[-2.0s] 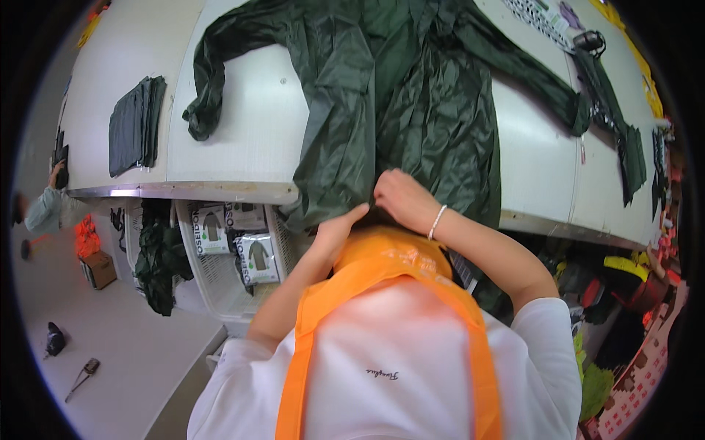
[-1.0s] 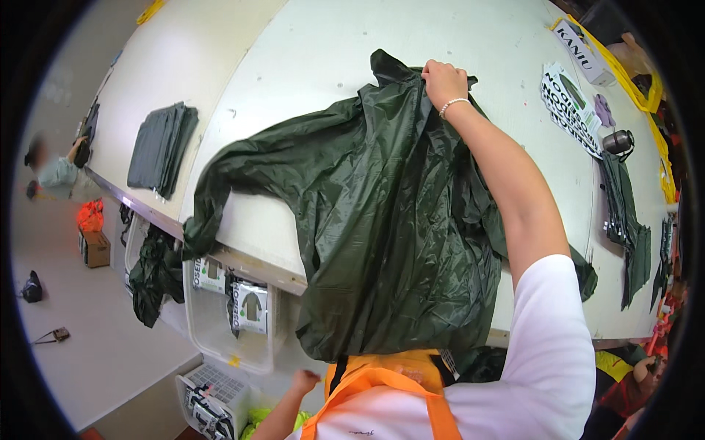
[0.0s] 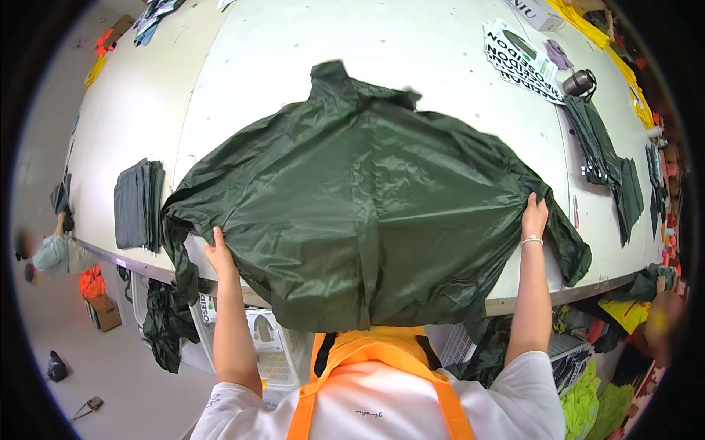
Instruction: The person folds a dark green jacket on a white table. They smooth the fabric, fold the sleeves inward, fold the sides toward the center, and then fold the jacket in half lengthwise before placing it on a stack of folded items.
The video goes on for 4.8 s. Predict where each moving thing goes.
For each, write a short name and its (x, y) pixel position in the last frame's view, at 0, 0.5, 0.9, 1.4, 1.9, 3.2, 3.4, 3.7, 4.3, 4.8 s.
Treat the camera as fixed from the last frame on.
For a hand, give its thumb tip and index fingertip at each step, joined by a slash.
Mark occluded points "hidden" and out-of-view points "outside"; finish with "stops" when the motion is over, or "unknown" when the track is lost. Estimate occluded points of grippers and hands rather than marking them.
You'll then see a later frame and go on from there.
dark green jacket: (369, 203) (367, 203) (371, 195) (381, 169) (398, 177) (380, 182) (380, 182) (382, 184) (378, 176) (371, 182)
small thread snips: (575, 211) (575, 211) (575, 211) (575, 211) (570, 203) (404, 71) (394, 87) (392, 90) (475, 84) (547, 157)
left hand: (222, 224)/(223, 227) (229, 157)/(226, 161) (332, 94)/(322, 94) (345, 69)/(334, 51) (377, 98)/(369, 87) (392, 103)/(397, 108) (394, 102)/(400, 106) (393, 105)/(400, 105) (365, 103)/(363, 101) (350, 119)/(345, 118)
right hand: (532, 190)/(529, 190) (491, 128)/(500, 142) (419, 77)/(426, 81) (415, 71)/(418, 62) (573, 208)/(581, 205) (407, 88)/(415, 77) (398, 99)/(403, 93) (396, 101)/(402, 96) (478, 96)/(483, 91) (426, 119)/(432, 120)

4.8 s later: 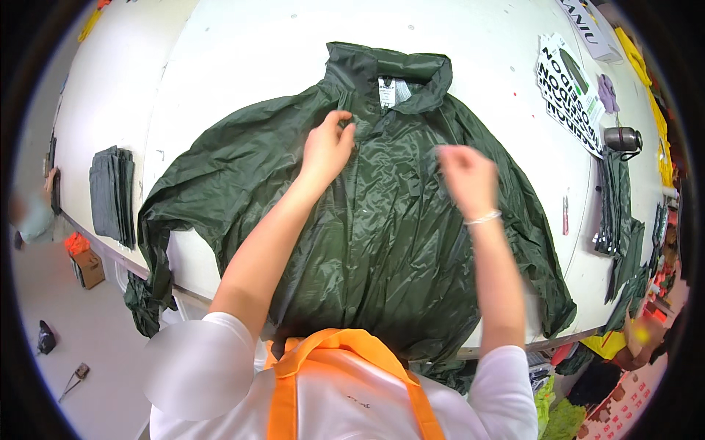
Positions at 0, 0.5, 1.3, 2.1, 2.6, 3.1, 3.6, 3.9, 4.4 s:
dark green jacket: (363, 220) (355, 208) (353, 214) (356, 215) (355, 217) (357, 229) (363, 240) (350, 255) (360, 244)
left hand: (353, 128)/(347, 122) (382, 104)/(376, 118) (359, 151)/(348, 150) (352, 190)/(350, 204) (358, 195)/(357, 209) (356, 216)/(349, 212) (353, 289)/(348, 295) (348, 289)/(348, 293) (258, 295)/(237, 286)
right hand: (451, 149)/(457, 148) (388, 114)/(392, 115) (351, 216)/(374, 189) (357, 214)/(368, 205) (363, 215)/(362, 211) (339, 275)/(359, 247) (356, 294)/(362, 288) (349, 293)/(356, 290) (392, 316)/(409, 303)

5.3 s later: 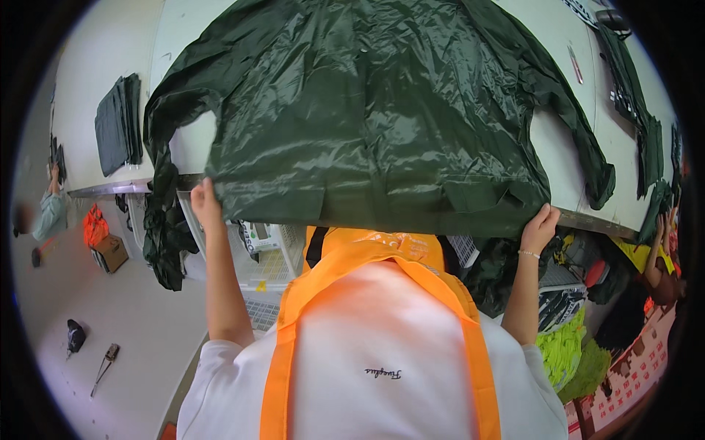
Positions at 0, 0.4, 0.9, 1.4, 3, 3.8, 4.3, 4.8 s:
dark green jacket: (374, 88) (368, 80) (372, 46) (376, 39) (378, 49) (402, 30) (416, 19) (377, 36)
small thread snips: (575, 64) (575, 64) (575, 64) (575, 64) (575, 64) (575, 64) (575, 64) (564, 44)
left hand: (207, 181)/(211, 188) (295, 174)/(275, 148) (297, 45)/(274, 25) (375, 93)/(351, 95) (376, 171)/(366, 188) (376, 139)/(366, 135) (355, 174)/(343, 138) (364, 176)/(350, 140)
right hand: (544, 203)/(543, 207) (466, 184)/(486, 159) (458, 52)/(482, 31) (383, 99)/(391, 94) (379, 187)/(384, 186) (365, 191)/(369, 187) (582, 87)/(586, 77) (568, 51)/(567, 45)

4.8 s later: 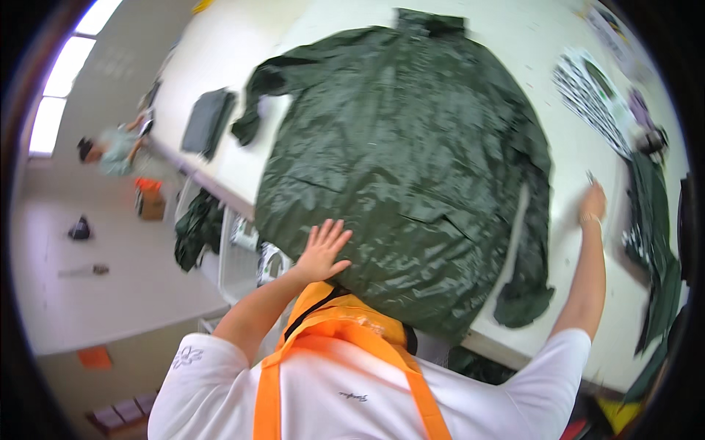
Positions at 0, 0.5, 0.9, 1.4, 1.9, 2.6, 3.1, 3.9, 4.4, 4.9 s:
dark green jacket: (397, 154) (380, 155) (371, 136) (378, 142) (371, 142) (273, 140) (280, 152) (252, 148) (243, 146) (239, 146)
small thread snips: (592, 180) (548, 147) (332, 202) (375, 153) (374, 154) (238, 165) (270, 178) (250, 156) (210, 177) (206, 164)
left hand: (348, 264)/(347, 231) (336, 270)/(342, 238) (293, 186)/(293, 166) (308, 146)/(303, 149) (307, 150)/(307, 141) (230, 151)/(243, 153) (234, 175)/(237, 173) (233, 169)/(224, 164) (225, 164)/(217, 159) (224, 161)/(217, 158)
right hand: (592, 188)/(594, 182) (532, 145)/(545, 144) (346, 207)/(344, 186) (365, 160)/(385, 170) (366, 155)/(382, 167) (241, 170)/(252, 154) (272, 176)/(279, 169) (254, 148)/(264, 142) (223, 178)/(228, 168) (222, 169)/(224, 162)

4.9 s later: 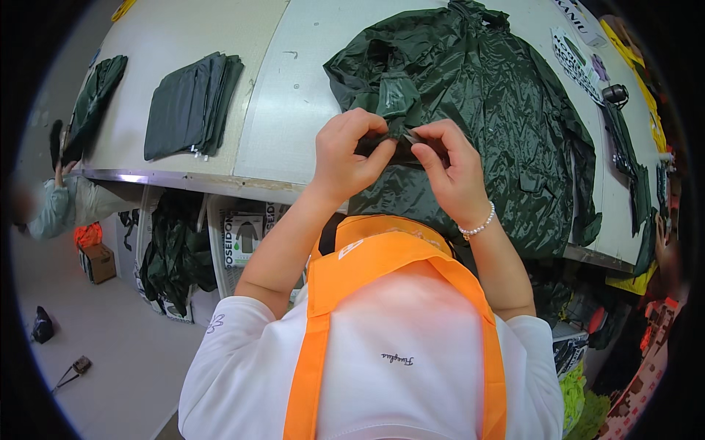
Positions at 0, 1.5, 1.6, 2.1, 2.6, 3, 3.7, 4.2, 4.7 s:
small thread snips: (415, 139) hidden hidden (492, 137) (469, 162) (426, 144) (408, 145) (405, 148) (431, 161)
left hand: (383, 137)/(378, 131) (432, 171)/(421, 153) (375, 109)/(368, 100) (326, 120)/(315, 124) (363, 124)/(363, 117) (369, 138)/(358, 140) (373, 136)/(377, 128) (378, 141)/(370, 134) (373, 137)/(365, 129)
right hand: (413, 148)/(418, 136) (451, 93)/(455, 96) (419, 110)/(429, 113) (473, 119)/(483, 122) (444, 150)/(457, 146) (431, 155)/(436, 142) (409, 156)/(412, 143) stops

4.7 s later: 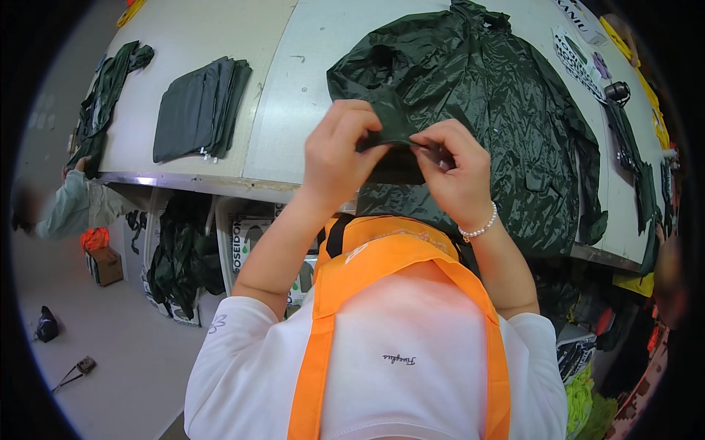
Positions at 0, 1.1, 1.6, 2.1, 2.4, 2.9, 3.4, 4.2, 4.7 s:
dark green jacket: (479, 115) (475, 121) (512, 152) (514, 150) (488, 144) (516, 146) (517, 141) (525, 142) (540, 147)
small thread snips: (438, 158) (403, 159) (536, 222) (549, 200) (553, 165) (555, 167) (551, 168) (558, 201) (575, 200)
left hand: (381, 136)/(374, 127) (360, 164)/(364, 159) (399, 196)/(417, 169) (510, 216)/(508, 188) unknown
right hand: (417, 152)/(421, 142) (406, 171)/(413, 159) (538, 227)/(543, 212) (551, 201)/(553, 192) (547, 172)/(549, 177) (548, 174)/(552, 179) (546, 174)/(547, 179) (560, 205)/(561, 201) (576, 207)/(578, 197)

